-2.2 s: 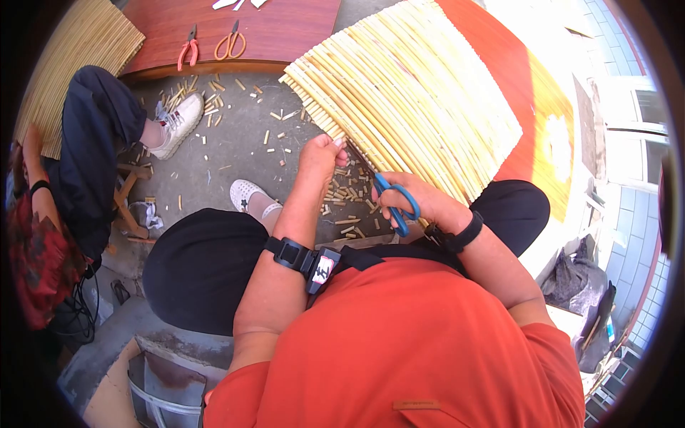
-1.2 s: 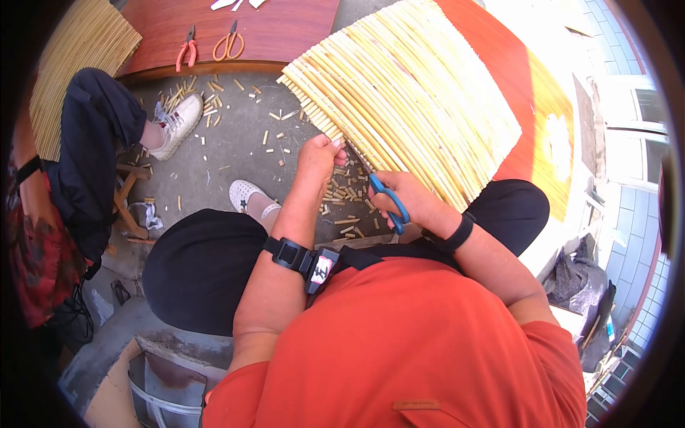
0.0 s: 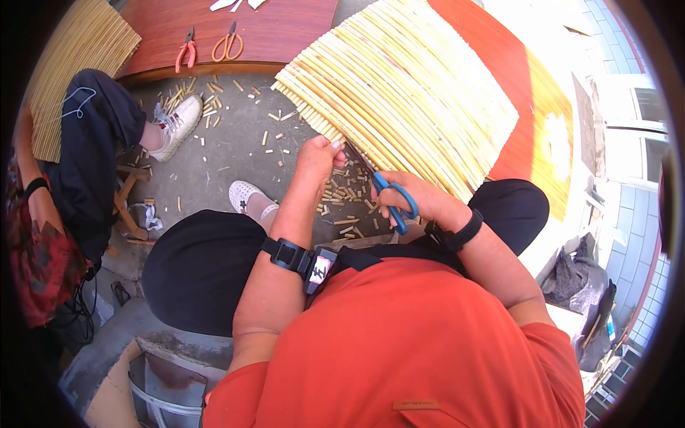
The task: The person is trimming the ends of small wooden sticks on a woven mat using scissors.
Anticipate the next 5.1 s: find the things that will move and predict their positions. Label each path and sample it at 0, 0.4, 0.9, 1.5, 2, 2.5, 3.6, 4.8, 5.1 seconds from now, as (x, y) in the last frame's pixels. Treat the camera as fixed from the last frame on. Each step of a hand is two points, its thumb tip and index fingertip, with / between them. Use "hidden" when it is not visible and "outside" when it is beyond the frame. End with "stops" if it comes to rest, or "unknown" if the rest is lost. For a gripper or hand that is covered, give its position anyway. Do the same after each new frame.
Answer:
blue-handled scissors: (381, 184) (378, 180) (377, 180) (440, 148) (445, 153) (460, 163) (408, 191) (362, 165) (362, 157)
woven stick mat: (399, 96) (398, 96) (399, 97) (410, 107) (420, 109) (411, 116) (411, 116) (402, 103) (398, 100)
left hand: (338, 141)/(344, 145) (338, 142)/(343, 146) (336, 142)/(341, 148) (332, 153)/(329, 140) (399, 179)/(356, 151) (368, 208)/(358, 185) (511, 381)/(510, 364) (321, 116)/(321, 121) (321, 114)/(323, 121)
right hand: (381, 199)/(378, 201) (377, 195)/(375, 197) (378, 195)/(379, 196) (424, 165)/(421, 160) (439, 150)/(432, 149) (448, 164)/(439, 159) (399, 212)/(395, 199) (352, 172)/(358, 181) (353, 166)/(361, 174)

